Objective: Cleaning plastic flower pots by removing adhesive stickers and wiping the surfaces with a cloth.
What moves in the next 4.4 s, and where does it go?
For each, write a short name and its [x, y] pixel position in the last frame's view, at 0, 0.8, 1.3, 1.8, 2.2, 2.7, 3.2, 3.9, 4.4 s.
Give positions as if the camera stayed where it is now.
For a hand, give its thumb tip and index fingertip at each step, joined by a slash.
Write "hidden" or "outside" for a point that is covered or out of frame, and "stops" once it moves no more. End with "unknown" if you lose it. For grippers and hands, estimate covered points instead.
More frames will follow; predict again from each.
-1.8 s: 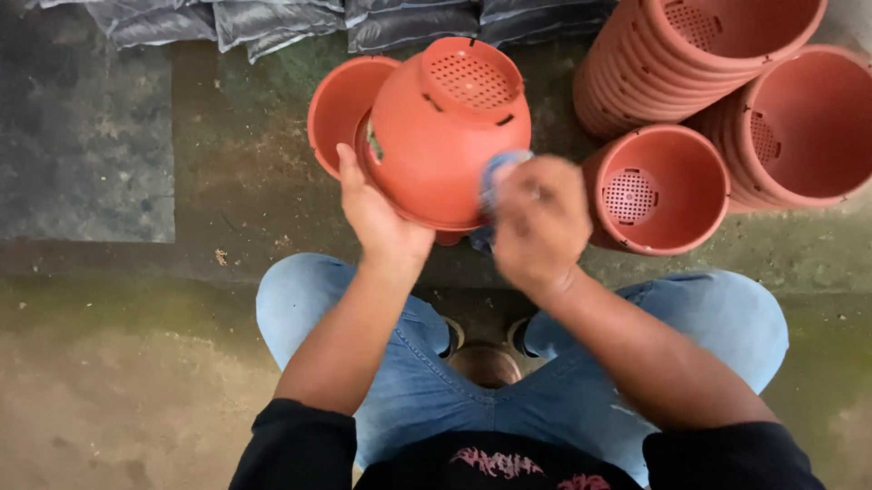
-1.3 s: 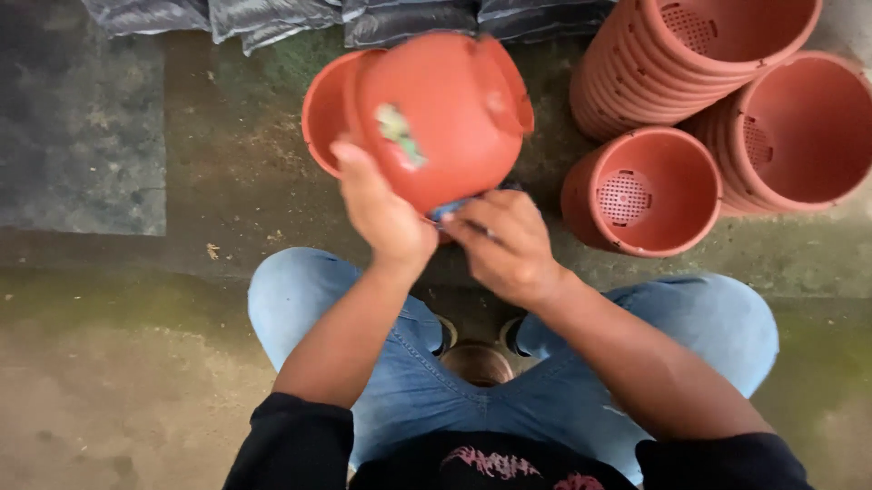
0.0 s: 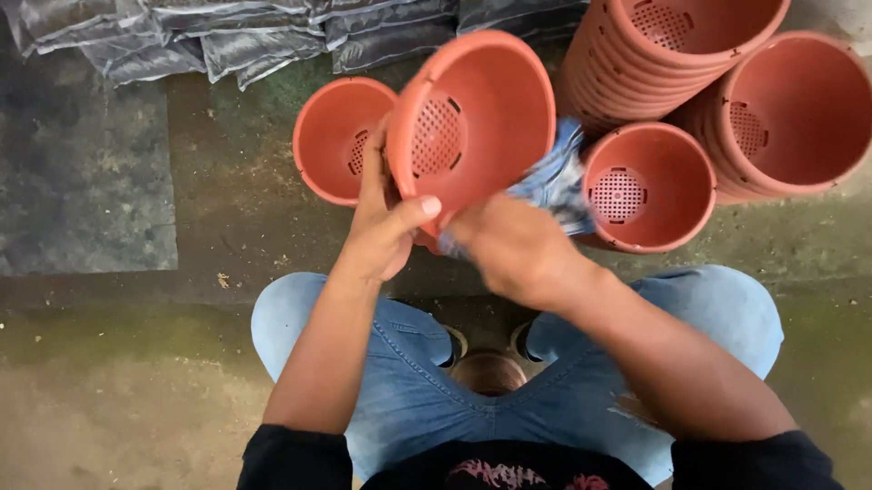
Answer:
orange plastic flower pot: [471, 133] [508, 167] [502, 133] [511, 148] [522, 145] [515, 132] [469, 161] [477, 132] [480, 153]
blue plaid cloth: [552, 188] [486, 186] [454, 201] [449, 199] [467, 197] [484, 244] [508, 113] [481, 260] [593, 75]
left hand: [434, 201]/[399, 115] [443, 196]/[448, 129] [448, 222]/[405, 126] [430, 232]/[396, 145] [472, 222]/[464, 153] [448, 207]/[421, 128] [466, 203]/[412, 105] [485, 214]/[408, 115] [437, 197]/[404, 105]
right hand: [484, 249]/[449, 230] [519, 186]/[497, 177] [449, 209]/[429, 166] [448, 218]/[437, 206] [476, 215]/[439, 199] [488, 228]/[457, 234] [512, 119]/[512, 105] [438, 195]/[430, 182] [615, 77]/[613, 59]

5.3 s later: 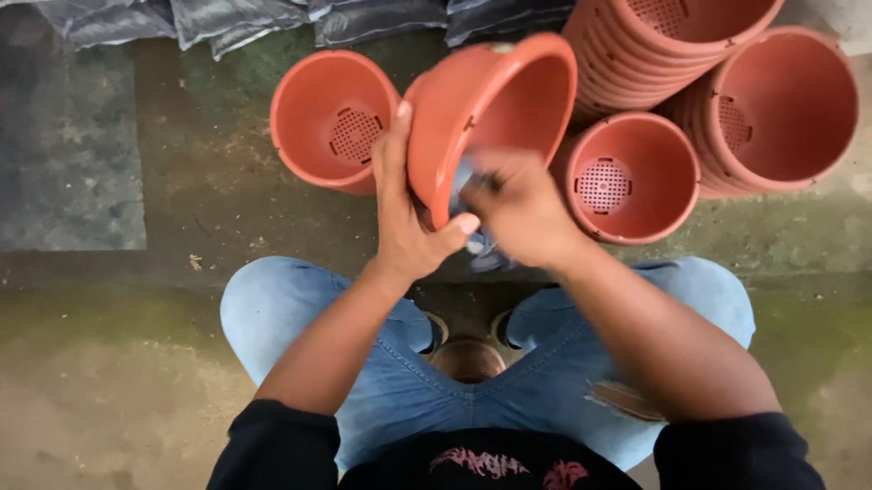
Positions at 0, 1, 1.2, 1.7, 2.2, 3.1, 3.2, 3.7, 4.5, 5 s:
orange plastic flower pot: [488, 125] [527, 161] [475, 135] [501, 150] [440, 126] [490, 183] [483, 179] [433, 99] [332, 103] [325, 99]
blue plaid cloth: [476, 211] [467, 254] [546, 161] [448, 252] [564, 167] [591, 82] [608, 84] [543, 183] [509, 197] [509, 197]
left hand: [476, 222]/[394, 109] [524, 275]/[457, 192] [491, 270]/[371, 157] [487, 246]/[427, 157] [452, 212]/[405, 139] [425, 196]/[468, 239] [419, 193]/[461, 243] [423, 213]/[315, 107] [249, 118]/[273, 113] [277, 133]/[260, 125]
right hand: [452, 185]/[439, 186] [453, 242]/[459, 204] [468, 219]/[462, 214] [573, 110]/[569, 117] [601, 161]/[619, 152] [650, 97]/[602, 78] [663, 103]/[618, 63] [634, 81]/[581, 96] [461, 239]/[447, 226] [471, 233]/[449, 222]

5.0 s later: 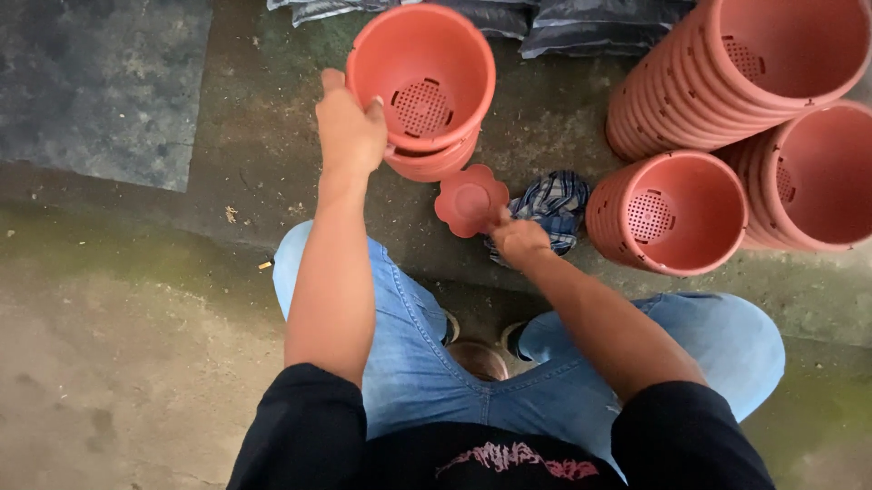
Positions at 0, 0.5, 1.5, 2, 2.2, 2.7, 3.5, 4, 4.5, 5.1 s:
blue plaid cloth: [550, 210] [549, 214] [536, 101] [568, 81] [511, 93] [549, 192] [528, 146] [511, 153] [544, 144] [550, 184]
orange flower-shaped saucer: [471, 201] [470, 199] [560, 125] [539, 82] [465, 84] [579, 58] [540, 130] [538, 113] [538, 102] [558, 140]
left hand: [370, 100]/[355, 89] [387, 115]/[370, 123] [517, 139]/[512, 167] [503, 139]/[509, 177] [429, 114]/[459, 126] [457, 108]/[475, 106] [451, 98]/[534, 87] [460, 103]/[519, 92] [480, 138]/[508, 77] [495, 112]/[570, 126]
right hand: [507, 238]/[487, 225] [500, 226]/[502, 231] [545, 138]/[531, 107] [533, 161]/[522, 90] [479, 213]/[479, 149] [565, 138]/[609, 74] [518, 159]/[500, 150] [502, 178]/[484, 167] [513, 186]/[487, 173] [529, 150]/[538, 153]

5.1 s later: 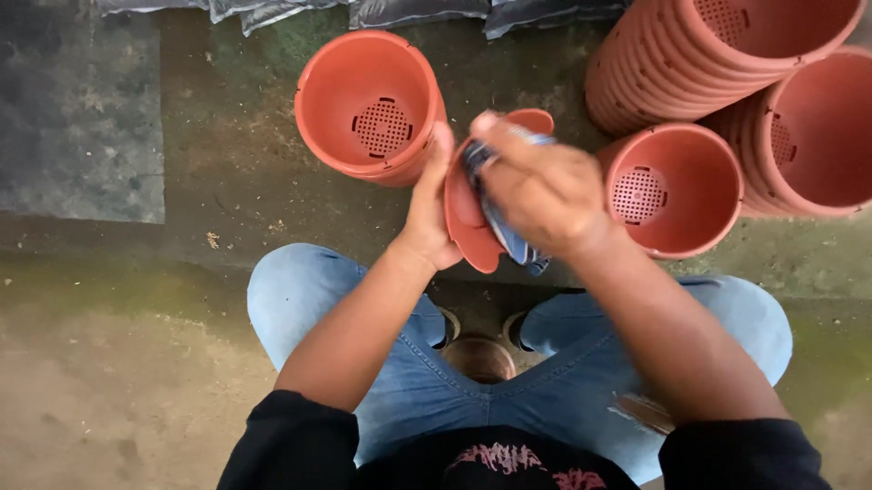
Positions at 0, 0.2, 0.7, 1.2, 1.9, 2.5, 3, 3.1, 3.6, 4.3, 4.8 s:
blue plaid cloth: [507, 204] [516, 209] [545, 185] [511, 200] [472, 199] [469, 232] [523, 182] [508, 185] [545, 133] [553, 127] [575, 135]
orange flower-shaped saucer: [480, 193] [466, 201] [480, 193] [467, 177] [435, 170] [396, 134] [453, 102] [431, 100] [508, 140] [486, 109] [443, 122]
left hand: [442, 127]/[527, 131] [447, 130]/[509, 126] [438, 161]/[500, 114] [443, 161]/[481, 114] [427, 273]/[422, 120] [374, 170]/[348, 97] [351, 121]/[396, 83] [380, 122]/[398, 89] [469, 191]/[506, 157] [446, 160]/[493, 163] [430, 130]/[436, 106]
right hand: [479, 171]/[491, 170] [485, 151]/[539, 117] [566, 114]/[541, 96] [512, 160]/[502, 115] [459, 196]/[459, 180] [450, 219]/[456, 179] [531, 124]/[520, 97] [531, 128]/[538, 87] [536, 106]/[526, 57] [469, 156]/[479, 73] [670, 110]/[654, 45]

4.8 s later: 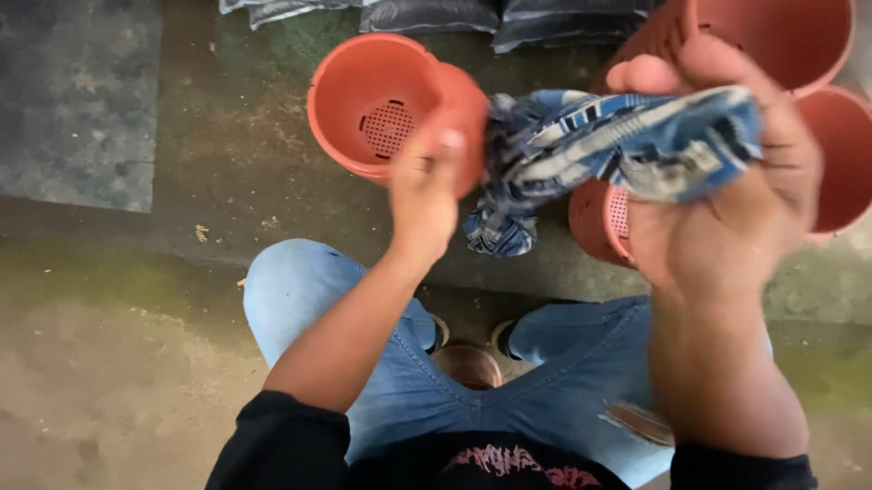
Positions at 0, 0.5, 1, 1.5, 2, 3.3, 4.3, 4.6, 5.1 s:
orange plastic flower pot: [379, 105] [379, 105] [379, 105] [379, 105] [379, 105] [392, 90] [490, 75] [462, 99] [535, 133]
blue plaid cloth: [599, 147] [526, 224] [467, 149] [490, 139] [534, 132] [465, 203] [520, 224] [560, 232] [546, 253]
orange flower-shaped saucer: [456, 129] [462, 177] [468, 221] [481, 208] [496, 194] [306, 142] [402, 93] [413, 110] [432, 138]
left hand: [445, 136]/[449, 113] [515, 208]/[529, 200] [456, 169]/[466, 171] [470, 170]/[459, 207] [459, 175]/[464, 202] [189, 104]/[248, 150] [366, 88]/[413, 55] [378, 88]/[443, 62] [424, 102]/[494, 83]
right hand: [691, 129]/[682, 68] [614, 117]/[595, 90] [500, 160]/[495, 109] [515, 155]/[511, 104] [540, 115]/[518, 106] [468, 110]/[458, 89] [526, 198]/[523, 176] [595, 168]/[628, 105] [589, 153]/[615, 84]

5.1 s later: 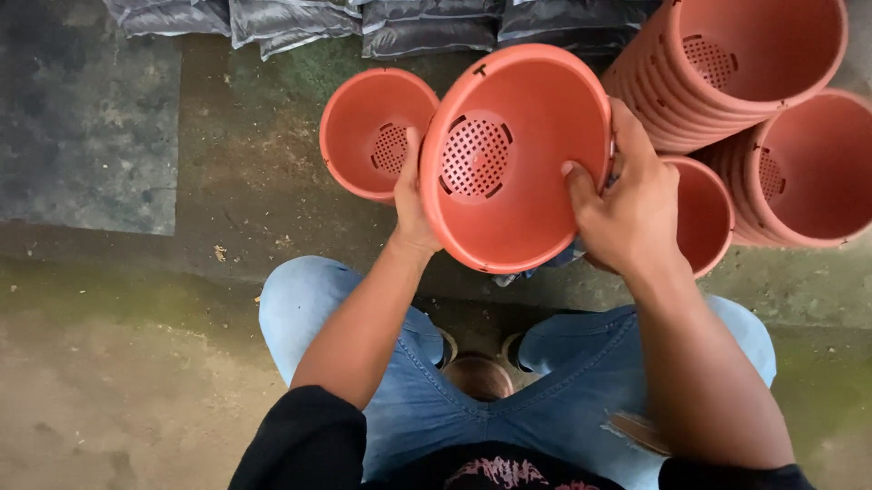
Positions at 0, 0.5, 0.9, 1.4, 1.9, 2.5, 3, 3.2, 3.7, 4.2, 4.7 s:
orange plastic flower pot: [515, 158] [493, 190] [474, 203] [479, 200] [479, 208] [474, 176] [431, 170] [401, 155] [336, 145] [280, 159] [280, 159]
blue plaid cloth: [538, 269] [492, 278] [486, 284] [489, 284] [491, 285] [499, 260] [503, 259] [492, 247] [479, 245] [476, 229] [487, 261]
orange flower-shaped saucer: [422, 163] [441, 190] [438, 196] [446, 197] [445, 201] [445, 162] [406, 141] hidden hidden hidden hidden
left hand: [412, 131]/[480, 108] [433, 140]/[468, 114] [424, 143]/[466, 120] [421, 183]/[451, 130] [427, 201]/[452, 141] [449, 213]/[442, 109] [383, 148]/[415, 95] [374, 146]/[390, 100] [354, 172]/[346, 128] [317, 149]/[306, 139] [534, 208]/[553, 186]
right hand: [576, 171]/[598, 105] [534, 163]/[570, 148] [530, 162]/[570, 157] [516, 184]/[555, 162] [529, 186]/[547, 154] [562, 128]/[569, 148] [543, 118]/[559, 152] [520, 105]/[540, 138] [462, 101]/[480, 119] [443, 118]/[459, 105] [444, 275]/[448, 272]

